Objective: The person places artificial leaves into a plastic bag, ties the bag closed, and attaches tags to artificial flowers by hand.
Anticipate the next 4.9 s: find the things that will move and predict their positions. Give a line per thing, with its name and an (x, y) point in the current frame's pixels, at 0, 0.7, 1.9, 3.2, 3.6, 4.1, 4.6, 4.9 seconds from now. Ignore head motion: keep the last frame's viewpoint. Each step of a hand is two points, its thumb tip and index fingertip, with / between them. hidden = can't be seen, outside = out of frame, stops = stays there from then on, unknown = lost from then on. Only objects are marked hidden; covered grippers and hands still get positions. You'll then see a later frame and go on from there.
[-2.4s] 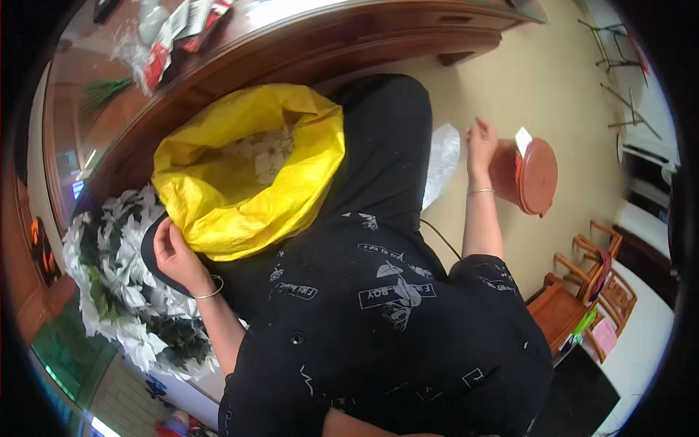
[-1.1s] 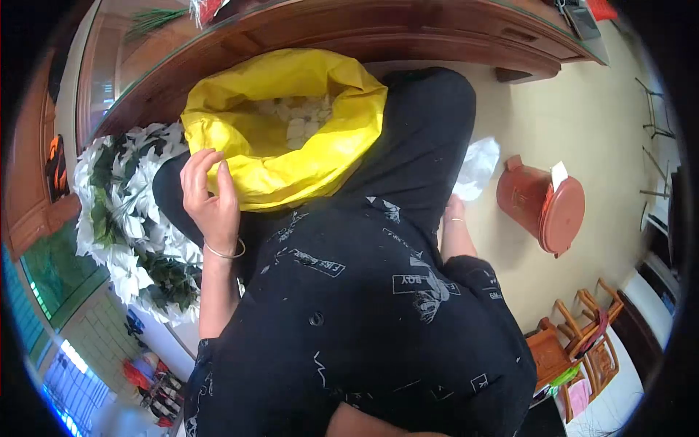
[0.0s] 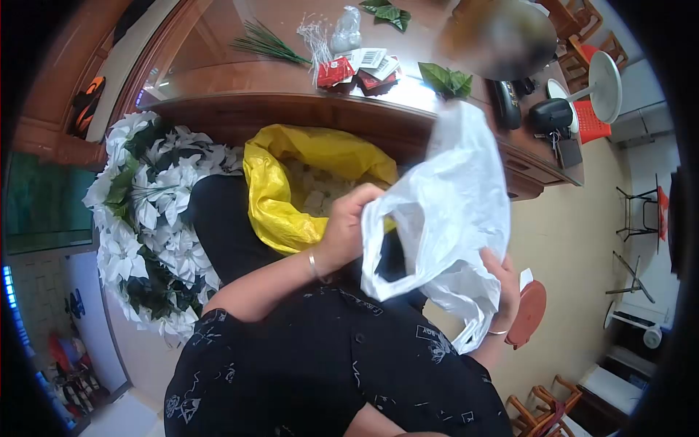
white plastic bag: (450, 216) (368, 205) (360, 198) (372, 202) (395, 192) (493, 64) (453, 62) (455, 66)
bunch of green artificial leaves: (446, 80) (446, 80) (470, 102) (356, 215) (422, 146) (498, 68) (477, 79) (473, 78)
small bunch of green artificial leaves: (386, 12) (386, 12) (440, 54) hidden hidden hidden hidden hidden
left hand: (390, 212)/(391, 205) (283, 214)/(285, 213) (293, 204)/(299, 200) (339, 181)/(342, 191) (366, 198)/(363, 208) outside/(413, 8) (282, 33)/(283, 12) (263, 48)/(281, 40)
right hand: (484, 252)/(480, 247) (461, 110)/(483, 86) (457, 106)/(453, 94) (361, 222)/(353, 210) (409, 189)/(412, 184) (510, 71)/(521, 74) (473, 53)/(485, 46) (473, 49)/(480, 53)

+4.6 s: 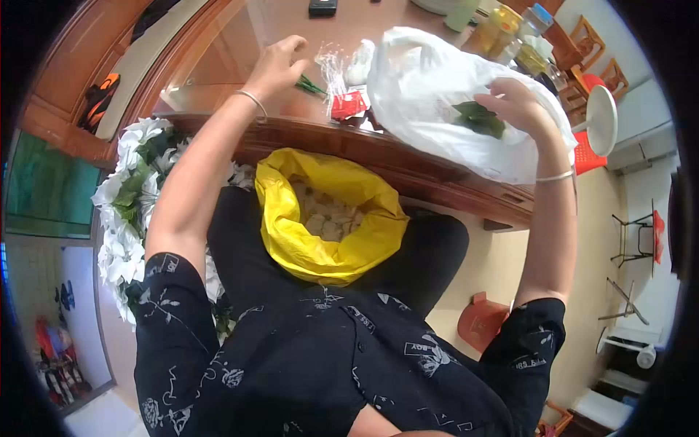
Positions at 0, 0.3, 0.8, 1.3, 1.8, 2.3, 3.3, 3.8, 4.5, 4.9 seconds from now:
white plastic bag: (459, 104) (461, 109) (466, 113) (476, 118) (474, 115) (477, 111) (466, 120) (486, 122) (491, 110) (484, 110)
bundle of green stems: (305, 82) (298, 78) (295, 63) (335, 104) (447, 114) (452, 148) (488, 162) (471, 120) (465, 93) hidden
left hand: (302, 62)/(305, 41) (282, 73)/(299, 67) (273, 76)/(280, 67) (308, 118)/(318, 112) (440, 129)/(445, 129) (460, 136)/(459, 120) (395, 60)/(403, 59) (437, 74)/(447, 93) (388, 123)/(381, 111) (284, 200)/(263, 166)
right hand: (478, 96)/(489, 88) (478, 93)/(484, 96) (480, 94)/(483, 97) (480, 95)/(478, 100) (472, 103)/(461, 101) (470, 103)/(459, 104) (464, 136)/(460, 141) (443, 83)/(442, 72) (461, 99)/(464, 84) (495, 158)/(482, 149)

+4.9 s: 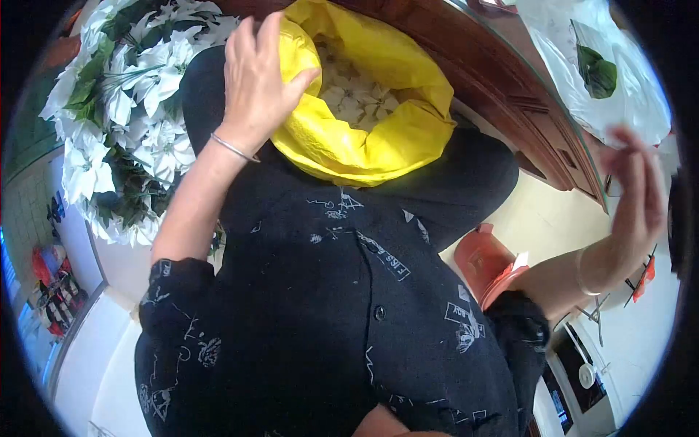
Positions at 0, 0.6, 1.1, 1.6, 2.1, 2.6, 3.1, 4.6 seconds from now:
yellow woven sack: (360, 93) (357, 96) (361, 114) (357, 117) (348, 107) (352, 109) (353, 107) (342, 128)
left hand: (304, 66)/(279, 11) (279, 106)/(282, 62) (276, 136)/(288, 68) (253, 161)/(269, 76) (240, 149)/(244, 79) (251, 153)/(253, 87) (251, 152)/(254, 83) (219, 210)/(212, 117)
right hand: (634, 156)/(621, 129) (413, 111)/(413, 102) (387, 107)/(383, 105) (367, 96)/(364, 97) (413, 107)/(400, 94) outside unknown

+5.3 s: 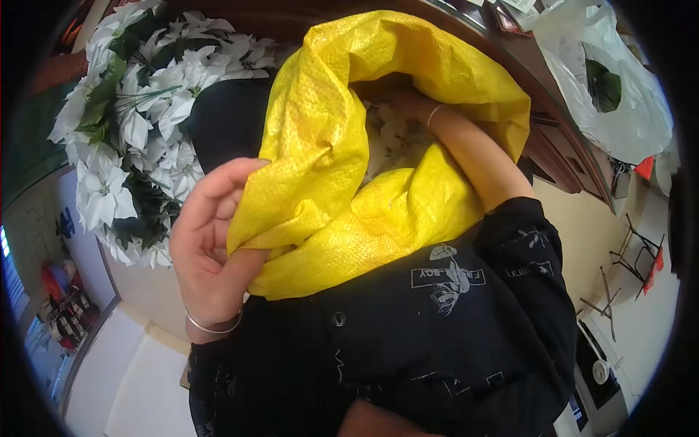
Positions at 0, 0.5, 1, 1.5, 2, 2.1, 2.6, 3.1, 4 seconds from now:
white plastic bag: (604, 82) (604, 82) (604, 82) (604, 82) (604, 82) (604, 82) (604, 82) (604, 82) (634, 98)
yellow woven sack: (377, 151) (390, 167) (390, 167) (402, 149) (426, 154) (426, 155) (418, 151) (424, 152) (424, 152)
white artificial flower bunch: hidden hidden (381, 128) (413, 113) (576, 123) (589, 97) (582, 47) (597, 68) (595, 51)
left hand: (264, 248)/(248, 162) (285, 248)/(272, 165) (283, 244)/(270, 157) (300, 184)/(297, 122) (311, 177)/(314, 118) (313, 178)/(316, 119) (315, 167)/(313, 114) (587, 57)/outside unknown
right hand: (366, 113)/(368, 89) (385, 164)/(387, 136) (398, 139)/(390, 129) (444, 144)/(438, 125) (592, 168)/(596, 154) (614, 141)/(613, 124) (608, 72)/(608, 69) (622, 98)/(615, 87) (633, 79)/(626, 67)

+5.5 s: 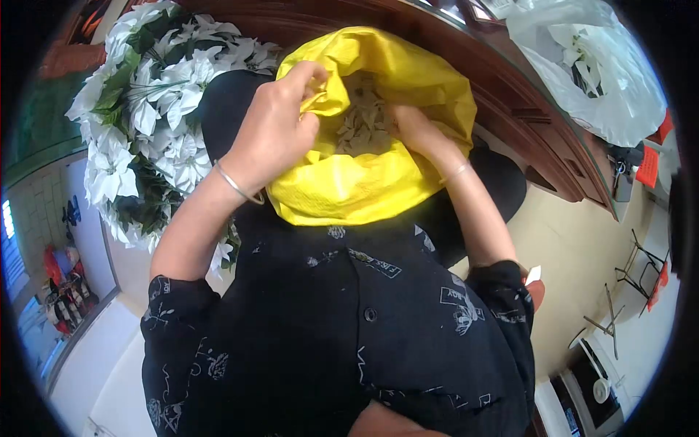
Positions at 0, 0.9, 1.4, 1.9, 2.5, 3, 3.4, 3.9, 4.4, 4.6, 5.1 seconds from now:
white plastic bag: (588, 68) (588, 68) (588, 68) (588, 68) (588, 68) (588, 68) (591, 35) (617, 39) (585, 31) (585, 45) (585, 45)
yellow woven sack: (369, 126) (364, 120) (363, 128) (357, 122) (368, 125) (373, 126) (376, 132) (376, 132) (376, 132) (376, 132) (348, 124)
white artificial flower bunch: (363, 118) (375, 134) (380, 141) (379, 103) (582, 123) (586, 47) (587, 39) (593, 33) (602, 41) stops
left hand: (301, 112)/(320, 78) (261, 135)/(315, 74) (265, 142)/(314, 87) (275, 108)/(294, 78) (284, 105)/(297, 78) (308, 94)/(308, 60) outside unknown
right hand: (385, 115)/(378, 97) (393, 127)/(385, 118) (383, 135)/(376, 124) (399, 129)/(397, 114) (586, 148)/(595, 139) (607, 50)/(607, 55) (600, 48)/(601, 55) (575, 30)/(585, 33) (597, 29)/(597, 22) unknown

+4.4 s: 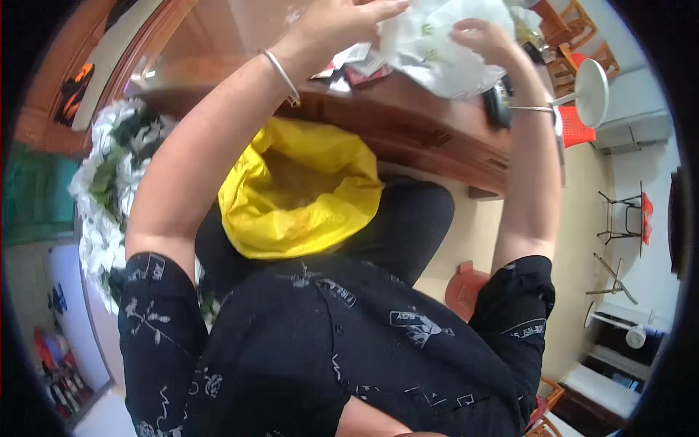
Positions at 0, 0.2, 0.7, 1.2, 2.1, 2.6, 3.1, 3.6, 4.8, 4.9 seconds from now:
yellow woven sack: (300, 188) (300, 188) (283, 192) (273, 196) (267, 204) (276, 202) (277, 189) (295, 186) stops
white artificial flower bunch: hidden hidden (296, 215) (296, 215) (301, 235) (304, 196) (300, 164) (485, 82) (422, 24) (427, 23)
left hand: (400, 2)/outside (329, 123)/(326, 113) (289, 260)/(292, 258) (293, 266)/(293, 256) (283, 269)/(289, 255) (282, 274)/(293, 255) (285, 259)/(292, 250) (285, 225)/(285, 217) (275, 229)/(259, 178) (270, 226)/(250, 178)
right hand: (449, 36)/(454, 29) (491, 35)/(497, 27) (343, 190)/(343, 186) (302, 214)/(301, 212) (305, 245)/(306, 241) (313, 191)/(322, 190) (331, 161)/(329, 165) (490, 85)/(485, 94) (432, 27)/(438, 11) (438, 15)/(447, 5)

